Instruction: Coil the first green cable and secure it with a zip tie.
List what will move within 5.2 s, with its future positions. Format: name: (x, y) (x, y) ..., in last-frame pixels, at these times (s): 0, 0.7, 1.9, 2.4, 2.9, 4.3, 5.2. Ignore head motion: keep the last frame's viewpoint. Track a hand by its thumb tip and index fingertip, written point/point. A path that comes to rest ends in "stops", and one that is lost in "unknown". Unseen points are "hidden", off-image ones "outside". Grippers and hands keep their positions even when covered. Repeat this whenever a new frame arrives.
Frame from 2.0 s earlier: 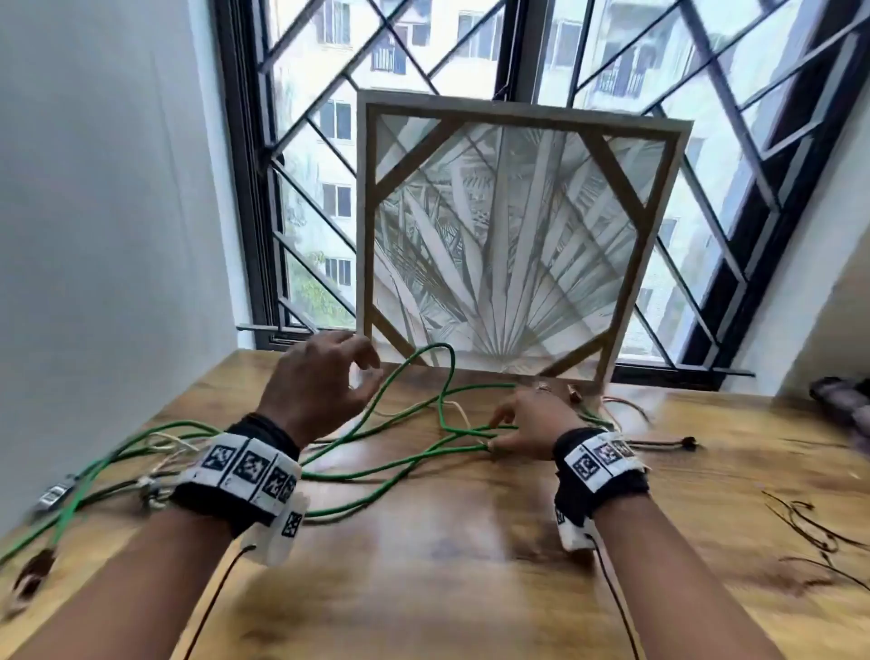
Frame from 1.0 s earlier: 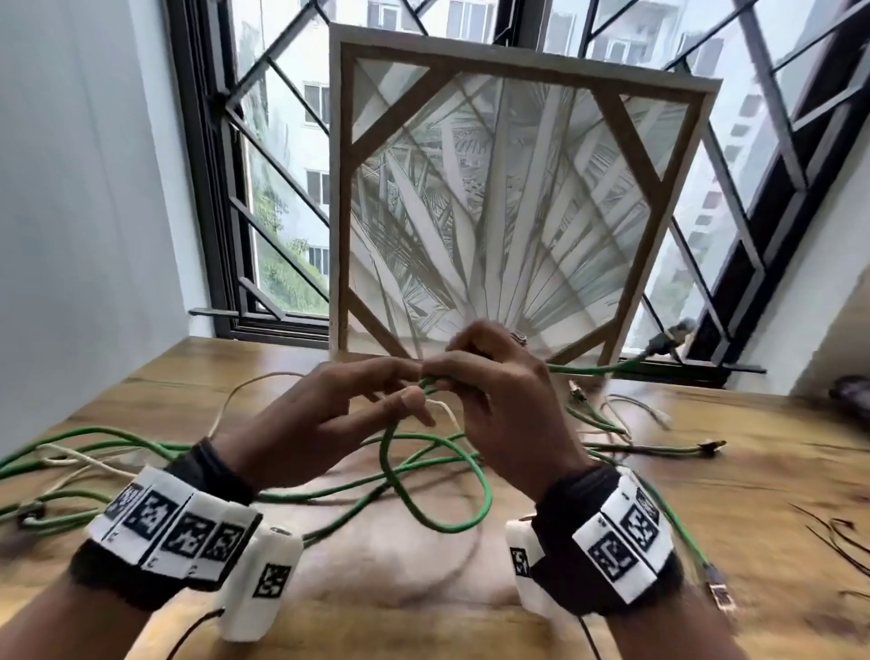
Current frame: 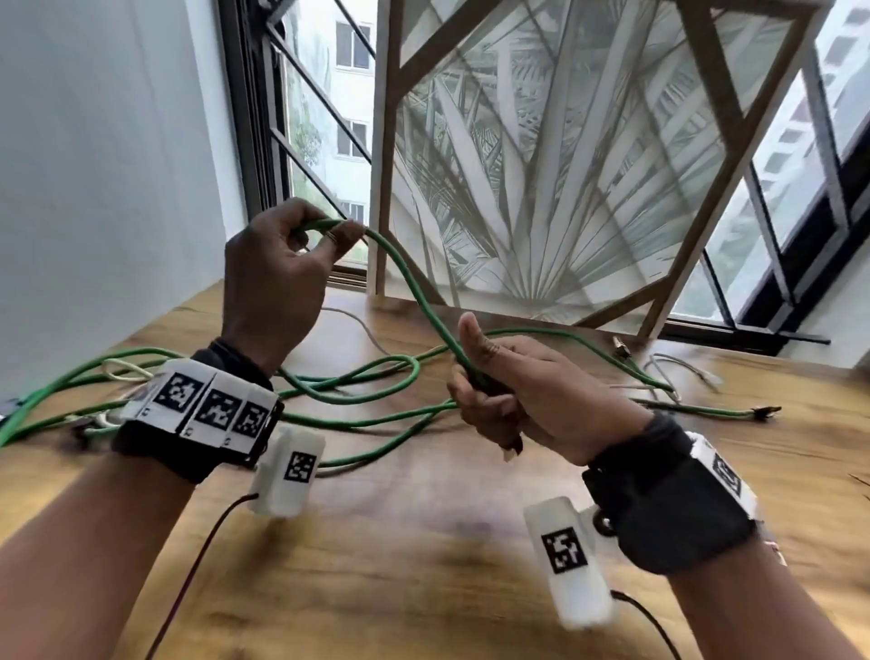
green ethernet cable: (381, 241) (377, 243) (504, 385) (492, 380) (481, 334) (468, 313) (489, 381)
left hand: (355, 214)/(336, 235) (358, 219)/(331, 252) (507, 387)/(496, 406) (493, 395)/(481, 392) (462, 315)/(455, 313) (445, 260)/(436, 257) (477, 409)/(496, 399)
right hand: (469, 323)/(467, 401) (450, 351)/(453, 394) (601, 265)/(635, 253) (541, 296)/(547, 290) (510, 307)/(490, 315) (484, 295)/(495, 383) (571, 279)/(587, 284)

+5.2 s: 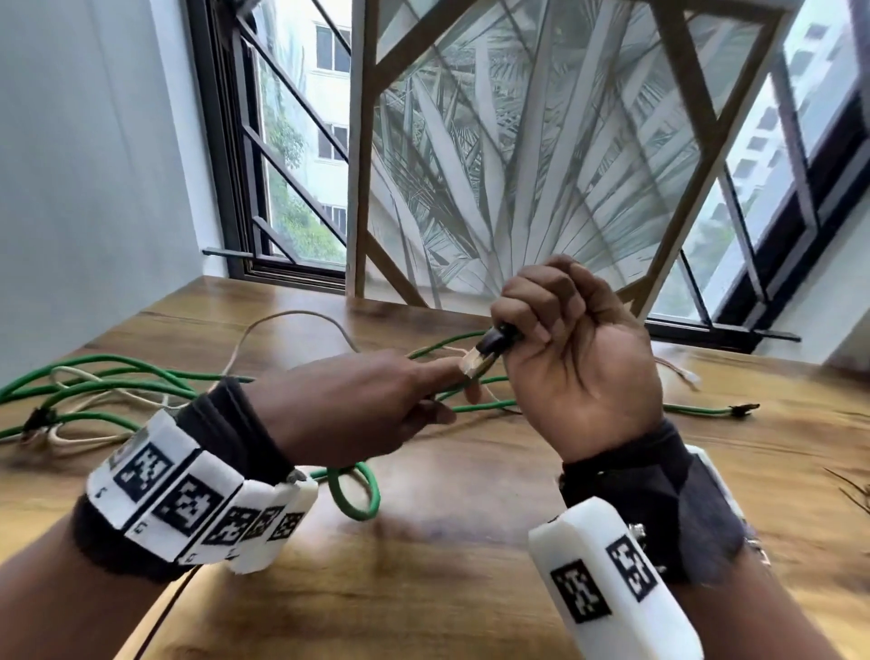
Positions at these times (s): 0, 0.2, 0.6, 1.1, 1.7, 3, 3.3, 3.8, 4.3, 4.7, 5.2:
green ethernet cable: (469, 382) (474, 379) (492, 377) (485, 369) (458, 370) (464, 365) (468, 329) (493, 339) (505, 361) (509, 349) (496, 352)
left hand: (457, 413)/(477, 401) (463, 416)/(483, 385) (414, 415)/(456, 421) (439, 411)/(457, 398) (435, 272)/(421, 267) (412, 279)/(397, 309) (439, 313)/(442, 356) (470, 377)/(443, 393) (485, 412)/(444, 427) (474, 387)/(417, 406) (478, 359)/(439, 355)
right hand: (551, 276)/(567, 280) (549, 276)/(560, 271) (527, 283)/(534, 277) (481, 303)/(472, 312) (454, 334)/(435, 377) (437, 340)/(473, 395) (481, 285)/(526, 330) (560, 248)/(567, 273) (574, 249)/(567, 272) (556, 246)/(534, 283) (491, 277)/(485, 322)

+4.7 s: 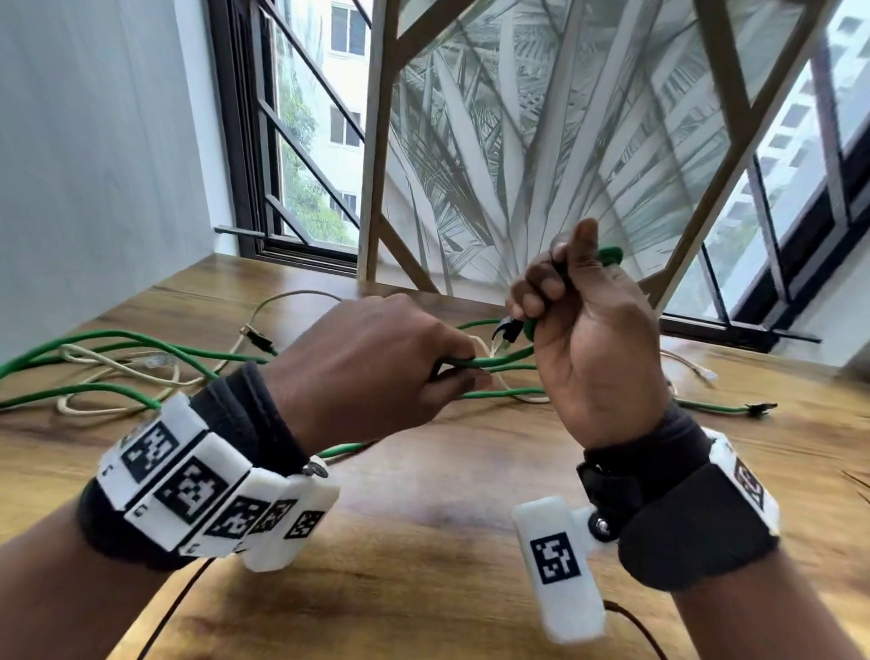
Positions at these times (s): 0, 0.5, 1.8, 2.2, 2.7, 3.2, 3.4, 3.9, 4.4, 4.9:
green ethernet cable: (530, 333) (517, 336) (480, 331) (496, 292) (560, 310) (548, 326) (535, 319) (512, 331) stops
left hand: (493, 372)/(434, 388) (499, 342)/(458, 337) (434, 254)/(444, 267) (443, 301)/(461, 321) (448, 342)/(482, 339) (482, 376)/(505, 380) (494, 376)/(492, 381) (502, 354)/(462, 340) (500, 317)/(480, 303) (475, 288)/(484, 257)
right hand: (584, 228)/(560, 266) (514, 259)/(506, 305) (479, 268)/(493, 372) (532, 259)/(553, 316) (623, 238)/(642, 257) (619, 238)/(598, 263) (575, 233)/(558, 272) (506, 262)/(491, 334) (487, 291)/(500, 331) (495, 295)/(502, 341)

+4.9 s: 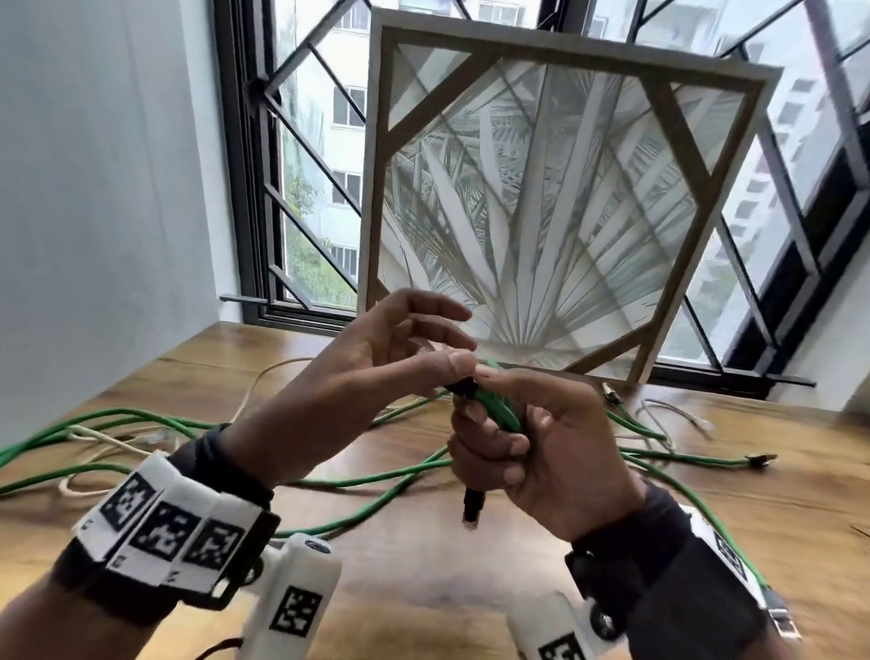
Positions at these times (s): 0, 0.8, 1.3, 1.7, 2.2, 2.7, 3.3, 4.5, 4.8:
green ethernet cable: (495, 408) (464, 418) (461, 418) (450, 412) (458, 403) (462, 403) (431, 413) (455, 413) (466, 430)
left hand: (458, 368)/(467, 334) (439, 387)/(449, 367) (439, 423)/(447, 366) (436, 430)/(429, 370) (432, 421)/(442, 366) (439, 412)/(450, 362) (426, 333)/(441, 386) (478, 377)/(467, 373) (484, 398)/(480, 390)
right hand: (477, 374)/(485, 418) (470, 403)/(497, 432) (468, 422)/(496, 440) (451, 410)/(447, 425) (449, 383)/(453, 392) (447, 380)/(475, 372) (445, 383)/(423, 374) (471, 345)/(474, 359) (607, 422)/(629, 437)

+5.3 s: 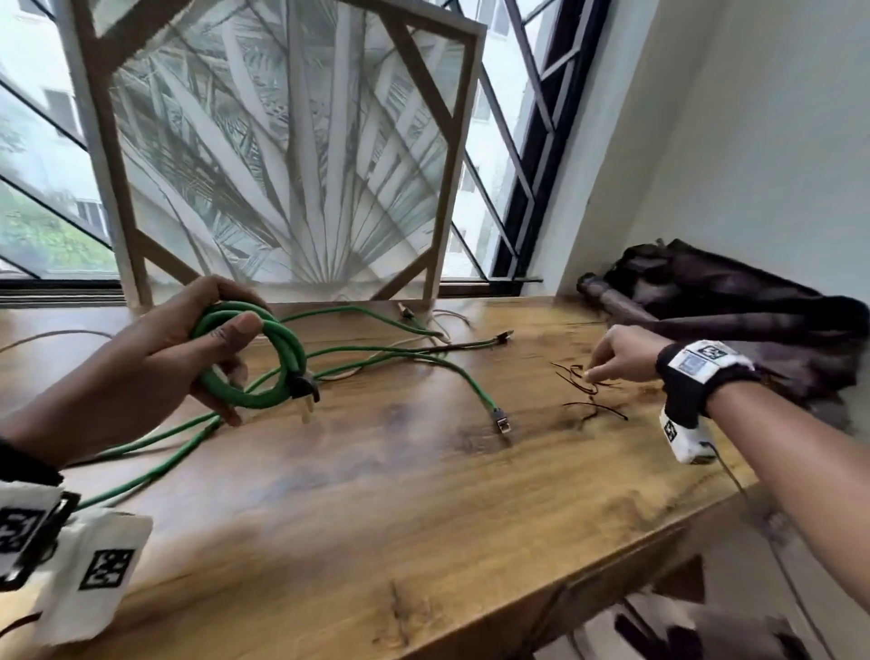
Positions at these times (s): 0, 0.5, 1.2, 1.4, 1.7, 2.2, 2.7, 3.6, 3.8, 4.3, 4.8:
green ethernet cable: (249, 357) (242, 357) (241, 353) (237, 344) (223, 320) (135, 294) (142, 317) (175, 336) (163, 332) (171, 327) (175, 321)
thin black tie: (574, 377) (574, 377) (560, 383) (542, 374) (429, 298) (249, 265) (226, 311) (190, 286) (187, 274) (184, 282) (191, 290)
left hand: (253, 326)/(267, 318) (252, 328)/(266, 321) (254, 321)/(258, 319) (240, 311)/(252, 313) (228, 283)/(230, 283) (102, 241)/(131, 245) (144, 248)/(151, 276) (199, 300)/(190, 297) (187, 288)/(167, 287) (171, 277)/(181, 283) (157, 269)/(179, 277)
right hand: (585, 381)/(598, 383) (591, 404)/(595, 394) (554, 364)/(554, 366) (550, 352)/(551, 356) (447, 289)/(447, 279) (270, 263)/(277, 247) (259, 313)/(256, 308) (227, 324)/(222, 326) (230, 321)/(221, 305) (245, 305)/(230, 298) (250, 298)/(239, 294)

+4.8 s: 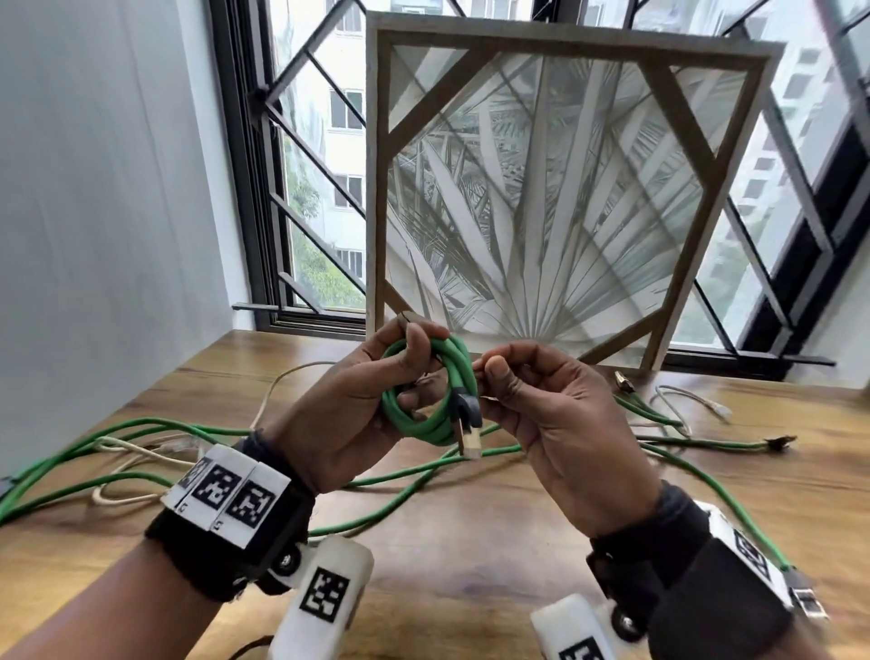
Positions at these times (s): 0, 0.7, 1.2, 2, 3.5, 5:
green ethernet cable: (431, 389) (431, 413) (412, 438) (399, 454) (428, 418) (409, 464)
thin black tie: (442, 354) (463, 355) (455, 380) (445, 407) (454, 360) (461, 404)
left hand: (428, 337)/(438, 343) (464, 368)/(441, 363) (448, 411)/(403, 385) (431, 435)/(398, 402) (461, 384)/(438, 375) (458, 439)/(429, 414)
right hand: (497, 370)/(487, 365) (496, 377)/(497, 346) (473, 408)/(482, 361) (461, 425)/(484, 380) (511, 396)/(503, 370) (482, 435)/(482, 385)

